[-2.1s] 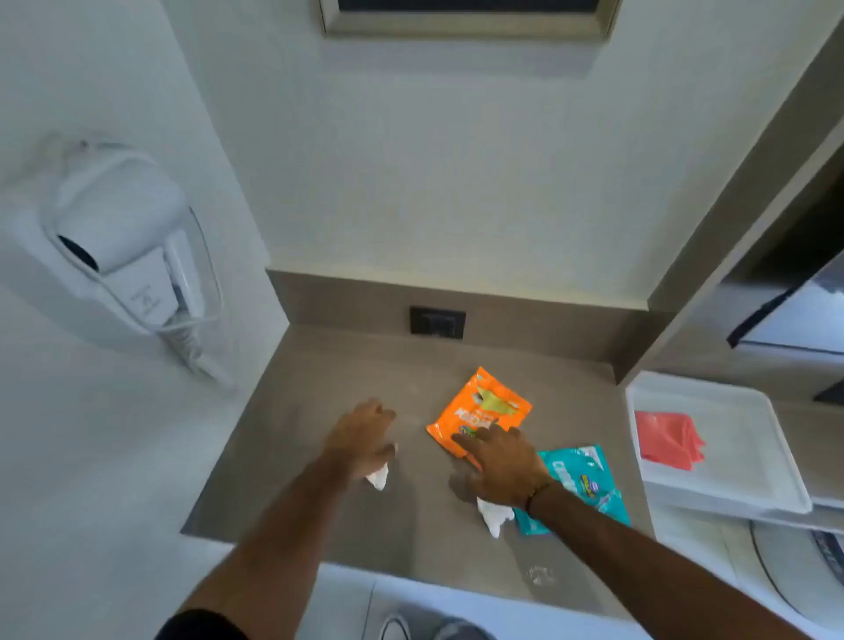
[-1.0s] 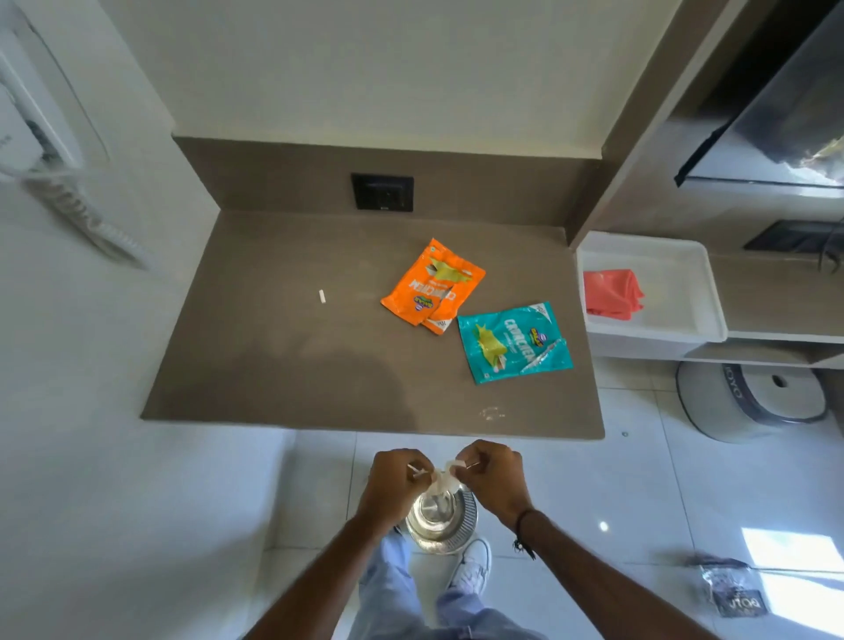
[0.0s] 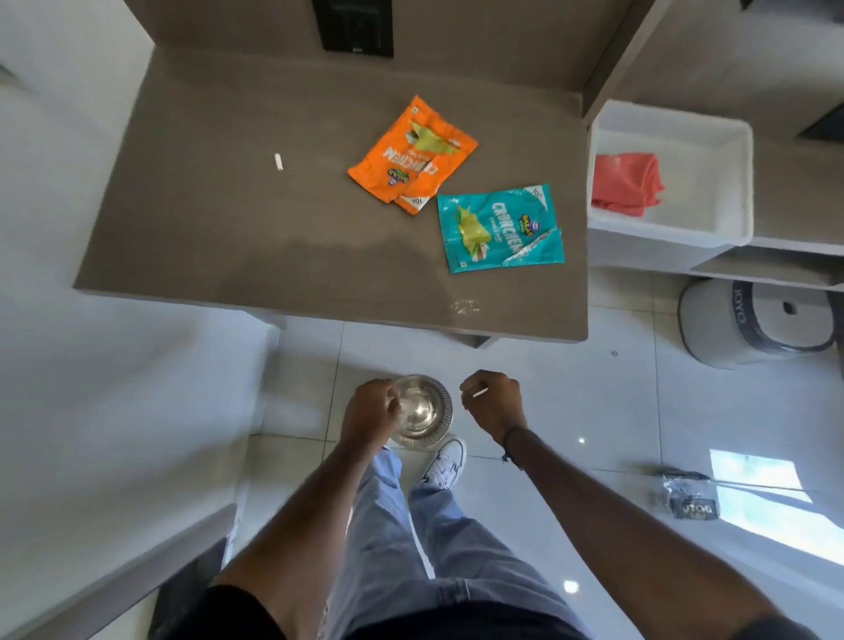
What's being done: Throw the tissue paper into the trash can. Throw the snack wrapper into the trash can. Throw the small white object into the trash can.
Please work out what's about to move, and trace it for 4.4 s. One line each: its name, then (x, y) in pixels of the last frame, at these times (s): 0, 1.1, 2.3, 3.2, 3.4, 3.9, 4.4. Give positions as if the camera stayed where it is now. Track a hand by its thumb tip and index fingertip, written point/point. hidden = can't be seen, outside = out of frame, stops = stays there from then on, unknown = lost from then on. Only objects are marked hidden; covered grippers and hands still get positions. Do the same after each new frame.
orange snack wrapper: (413, 154) (425, 178) (422, 201) hidden hidden (432, 392) (432, 392)
teal snack wrapper: (500, 228) (488, 256) (427, 253) (434, 426) (429, 418) (417, 413) (417, 413)
left hand: (393, 396)/(397, 399) (381, 173)/(370, 150) (359, 218)/(373, 213) (396, 284)/(409, 251) (399, 284)/(417, 251) (400, 284)/(414, 250) (399, 285)/(401, 268)
right hand: (472, 398)/(461, 394) (512, 215)/(524, 203) (438, 192)/(445, 164) (453, 405)/(437, 400) (442, 410)/(434, 398) (432, 390)/(428, 391) (328, 172)/(331, 157)

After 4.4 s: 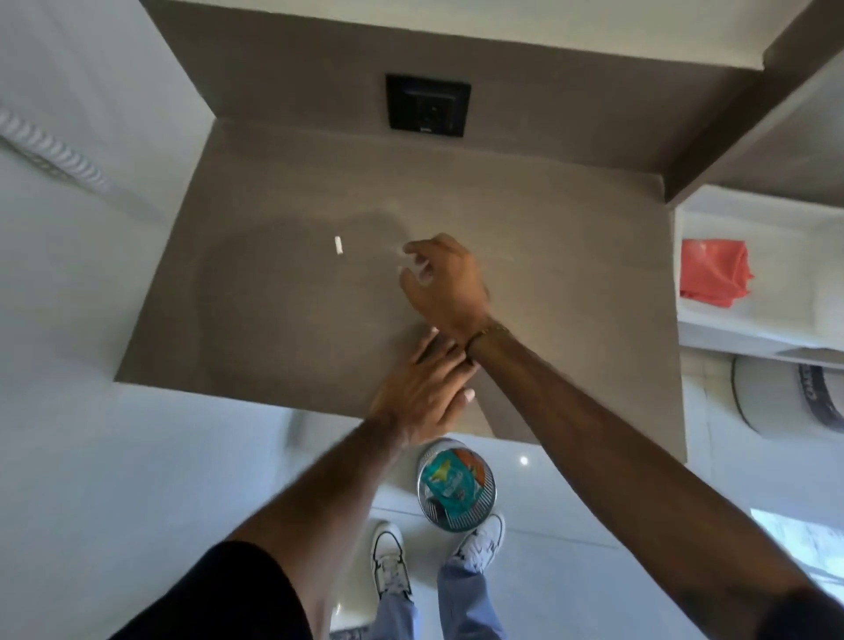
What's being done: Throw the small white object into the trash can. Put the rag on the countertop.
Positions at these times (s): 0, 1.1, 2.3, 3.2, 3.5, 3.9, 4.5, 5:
red rag: (715, 271) (715, 271) (715, 271) (730, 271) (705, 297) (632, 320) (630, 331) (630, 331)
left hand: (469, 390)/(469, 368) (470, 385)/(481, 341) (613, 324)/(609, 294) (721, 255)/(728, 240) (692, 281)/(699, 265) (593, 314)/(589, 283) (501, 497)/(506, 484) (481, 423)/(487, 414)
right hand: (399, 269)/(401, 250) (527, 472)/(528, 471) (730, 382)/(745, 364) (752, 271)/(745, 262) (726, 288)/(728, 297) (658, 329)/(672, 313) (547, 529)/(560, 513) (598, 446)/(609, 426)

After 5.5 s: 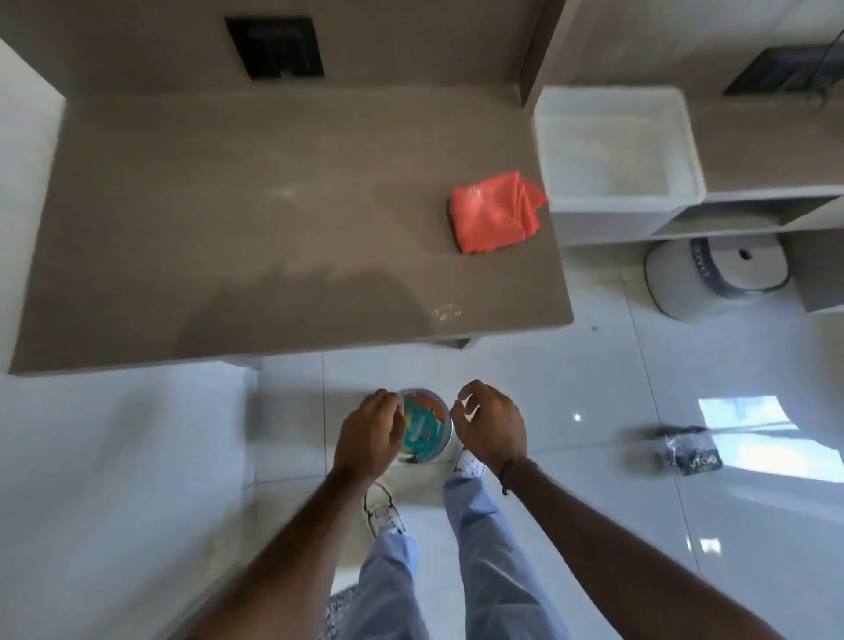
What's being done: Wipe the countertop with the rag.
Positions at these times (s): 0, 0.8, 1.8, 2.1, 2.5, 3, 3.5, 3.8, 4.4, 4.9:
red rag: (496, 211) (496, 211) (496, 211) (486, 202) (470, 222) (400, 358) (455, 293) (472, 289) stops
round metal trash can: (421, 425) (414, 427) (409, 431) (408, 413) (414, 405) (398, 403) (400, 403) (402, 404) (415, 407) (408, 425)
left hand: (399, 413)/(399, 411) (392, 449)/(381, 443) (361, 457)/(361, 445) (369, 431)/(361, 423) (369, 422)/(366, 413) (350, 421)/(353, 406) (340, 430)/(342, 413) (347, 427)/(347, 415) (368, 416)/(368, 400) (385, 436)/(373, 418)
right hand: (454, 400)/(459, 403) (447, 439)/(446, 442) (484, 294)/(476, 267) (494, 233)/(470, 186) (485, 242)/(480, 212) (404, 378)/(401, 349) (463, 300)/(457, 283) (507, 297)/(516, 306) (449, 412)/(447, 408) (436, 430)/(438, 421)

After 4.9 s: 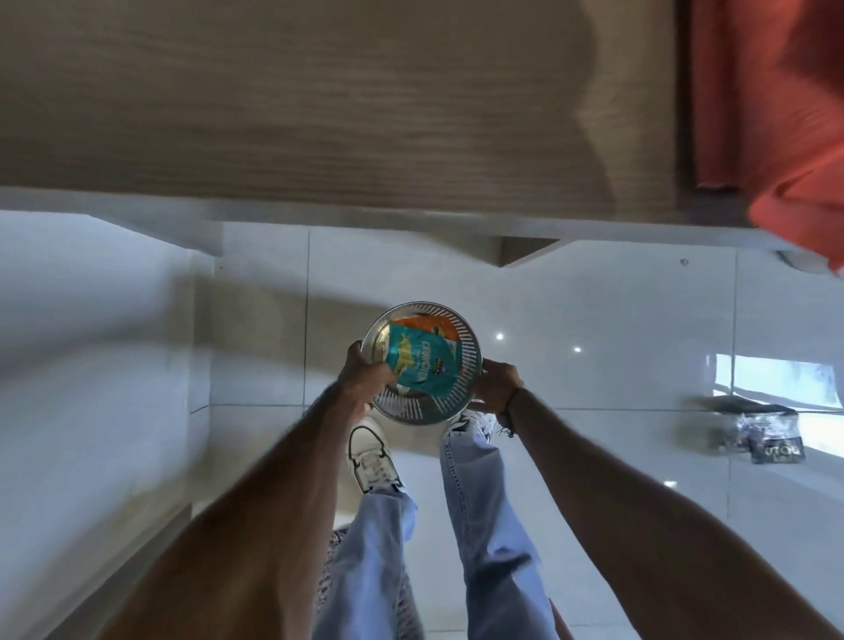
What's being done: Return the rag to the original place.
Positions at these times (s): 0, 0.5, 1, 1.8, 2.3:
red rag: (775, 119) (775, 119) (775, 119) outside outside
left hand: (394, 391)/(377, 357) (384, 410)/(365, 373) (432, 392)/(466, 370) outside outside
right hand: (471, 390)/(473, 373) (461, 409)/(456, 398) (643, 388)/(617, 376) outside outside

